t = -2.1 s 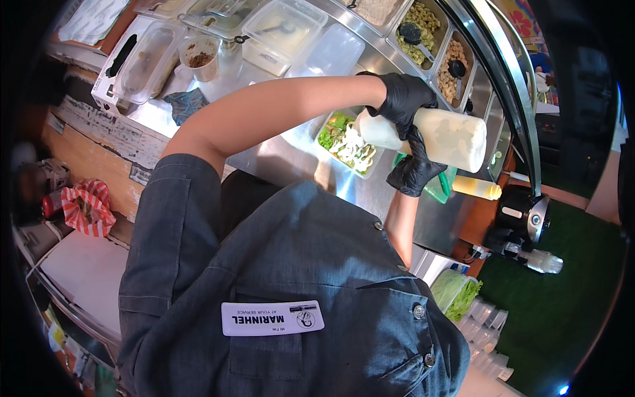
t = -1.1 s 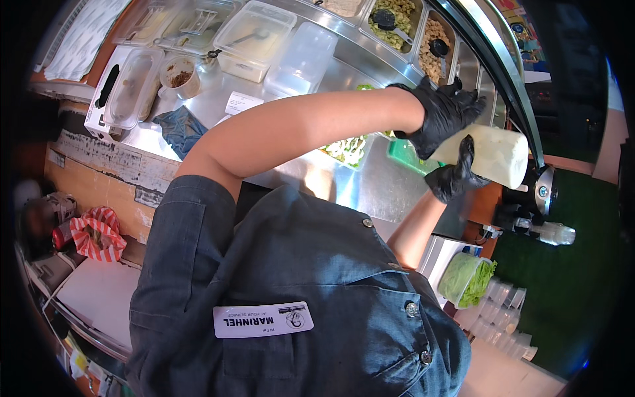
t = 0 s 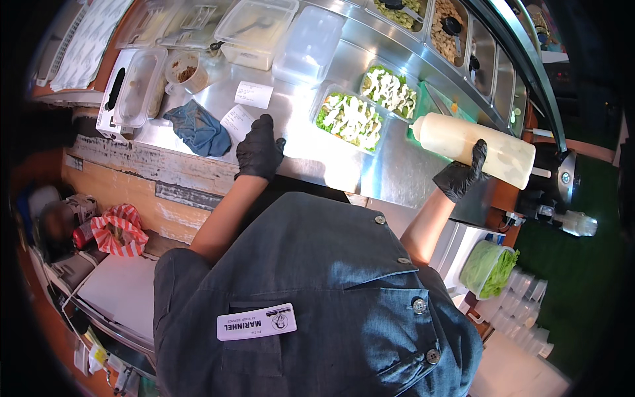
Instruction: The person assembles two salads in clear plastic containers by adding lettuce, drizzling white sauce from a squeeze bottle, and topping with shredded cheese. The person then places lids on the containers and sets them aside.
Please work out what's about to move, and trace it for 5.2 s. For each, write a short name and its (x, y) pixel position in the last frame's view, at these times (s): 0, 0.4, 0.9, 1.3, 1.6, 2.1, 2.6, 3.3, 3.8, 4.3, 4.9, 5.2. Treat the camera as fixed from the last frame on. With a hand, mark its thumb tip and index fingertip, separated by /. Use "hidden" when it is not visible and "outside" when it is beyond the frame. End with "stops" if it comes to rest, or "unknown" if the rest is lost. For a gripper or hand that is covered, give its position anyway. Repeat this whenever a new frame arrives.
white sauce squeeze bottle: (474, 147) (494, 181) (497, 188) (497, 168) (500, 173) stops
clear cheese tub lid: (147, 24) (147, 24) (147, 24) (147, 24) (147, 24) (147, 24) (147, 24) (145, 19) outside outside outside outside
left hand: (287, 144)/(269, 127) (201, 211)/(193, 193) (195, 231)/(191, 231) (243, 196)/(230, 193) (248, 224)/(232, 205) (177, 78)/(170, 56) (202, 19)/(207, 4) (128, 33)/(132, 24) (135, 3)/outside (133, 5)/outside outside outside
right hand: (475, 143)/(492, 143) (512, 189)/(509, 176) (492, 177)/(497, 174) (490, 165)/(493, 156) (496, 171)/(489, 156) (377, 78)/(375, 70) (286, 73)/(288, 84) (150, 50)/(150, 47) (166, 29)/(174, 25) (177, 26)/(179, 24) (171, 31)/(172, 29) (172, 22)/(173, 21)

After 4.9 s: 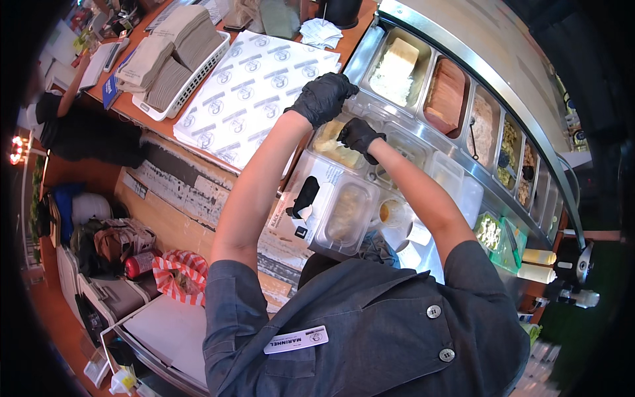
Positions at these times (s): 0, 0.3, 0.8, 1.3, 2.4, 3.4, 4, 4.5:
clear cheese tub lid: (367, 107) (369, 102) (365, 97) (350, 94) (332, 92) (376, 108) (372, 107) (372, 102)
small pale spoon: (330, 145) (341, 140) (390, 139) (505, 208) (498, 236) hidden (330, 145) (332, 140)
left hand: (338, 99)/(355, 90) (342, 89)/(358, 81) (343, 76)/(355, 72) (325, 69)/(335, 67) (303, 69)/(311, 67) (341, 93)/(356, 84) (340, 96)/(360, 87) (340, 89)/(356, 83)
right hand: (342, 141)/(341, 138) (353, 138)/(352, 135) (404, 143)/(398, 140) (507, 217)/(507, 214) (502, 241)/(503, 240) (354, 134)/(353, 133) (344, 144)/(337, 140) (342, 137)/(339, 134)

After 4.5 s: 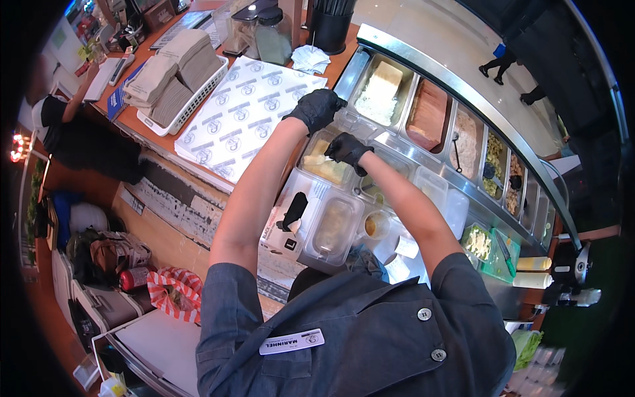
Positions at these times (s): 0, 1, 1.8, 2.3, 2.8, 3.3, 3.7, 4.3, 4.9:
clear cheese tub lid: (357, 123) (337, 116) (330, 114) (330, 116) (341, 125) (348, 129) (346, 125) (340, 120) (337, 121)
small pale spoon: (320, 160) (455, 198) (461, 265) (477, 267) (465, 231) (387, 187) (330, 159) (458, 226) (463, 275)
left hand: (327, 111)/(341, 105) (308, 95)/(318, 94) (293, 82)/(303, 83) (294, 88)/(302, 88) (307, 108)/(316, 102) (328, 119)/(330, 115) (329, 111)/(329, 109) (307, 97)/(313, 93) (301, 98)/(308, 94)
right hand: (330, 157)/(328, 154) (463, 206)/(460, 201) (466, 273)/(466, 269) (479, 279)/(481, 272) (464, 249)/(466, 238) (328, 160)/(328, 156) (340, 157)/(342, 156) (461, 233)/(463, 232) (468, 281)/(469, 279)

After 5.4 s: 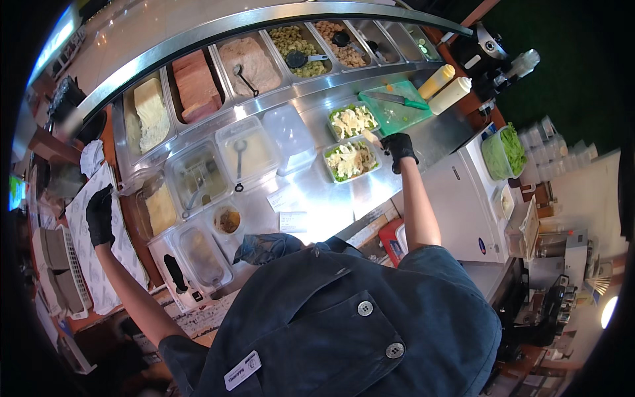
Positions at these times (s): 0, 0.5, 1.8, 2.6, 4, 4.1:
clear cheese tub lid: (136, 182) (137, 180) (155, 210) stops
small pale spoon: (374, 139) (377, 105) hidden hidden hidden hidden
green herb shaker jar with black cap: (65, 183) (65, 183) (65, 183) (65, 183) (407, 106) (399, 107)
left hand: (106, 198)/(107, 189) (107, 195)/(108, 188) (129, 264)/(121, 254) (231, 387)/(227, 382) (161, 356)/(156, 351) (177, 360)/(172, 356)
right hand: (383, 142)/(380, 141) (388, 110)/(386, 107) (435, 174)/(433, 171) (268, 121)/(260, 96) (385, 111)/(383, 90) (383, 112)/(371, 96)

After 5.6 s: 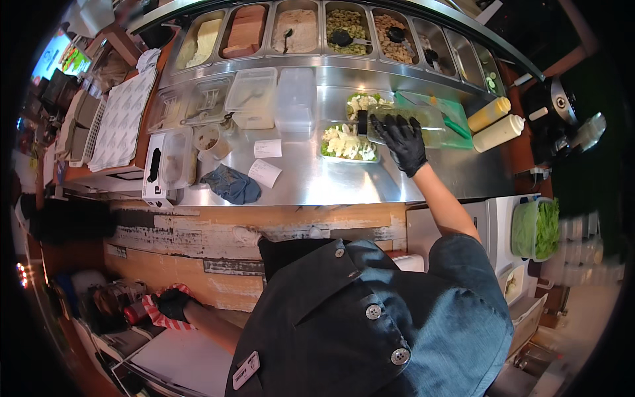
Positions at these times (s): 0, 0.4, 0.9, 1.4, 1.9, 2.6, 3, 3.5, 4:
green herb shaker jar with black cap: (401, 124) (377, 122) (395, 122) (116, 61) (122, 69) (121, 80) (121, 88) stops
left hand: (161, 295)/(158, 293) (166, 292)/(161, 290) (151, 294)/(144, 291) (100, 272)/(97, 265) (98, 171)/(100, 163) (237, 111)/(244, 98) (414, 123)/(416, 116) (338, 89)/(326, 85) (297, 107)/(281, 92)
right hand: (391, 137)/(376, 119) (372, 137)/(354, 122) (394, 130)/(407, 109) (119, 70)/(123, 42) (125, 65)/(130, 54) (488, 272)/(484, 266) (521, 272)/(521, 267) (409, 94)/(396, 95) (324, 67)/(309, 75)

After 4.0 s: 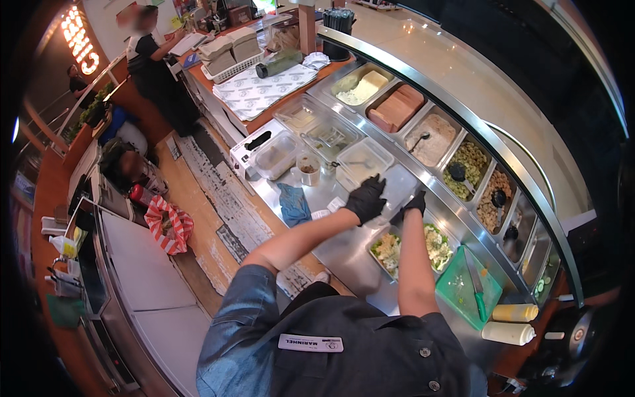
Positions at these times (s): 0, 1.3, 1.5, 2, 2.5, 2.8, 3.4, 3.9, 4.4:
clear rectangular takeout lid: (396, 191) (399, 192) (395, 193) (398, 198) (410, 191) (415, 194) (452, 224) (431, 245) (427, 243)
clear rectangular takeout lid: hidden hidden hidden hidden (396, 197) (403, 201) (406, 190) (331, 188) (316, 218)
left hand: (383, 203)/(382, 181) (370, 202)/(388, 203) (365, 208)/(372, 211) (372, 226)/(370, 217) (377, 205)/(380, 200) (389, 206)/(393, 202) (371, 183)/(376, 184) (292, 202)/(301, 193) (284, 245)/(292, 235)
right hand: (427, 186)/(413, 183) (372, 199)/(385, 188) (385, 189)/(399, 192) (385, 176)/(423, 181) (404, 169)/(432, 175) (408, 176)/(430, 176) (476, 212)/(460, 193) (419, 257)/(423, 225) (415, 252)/(417, 225)

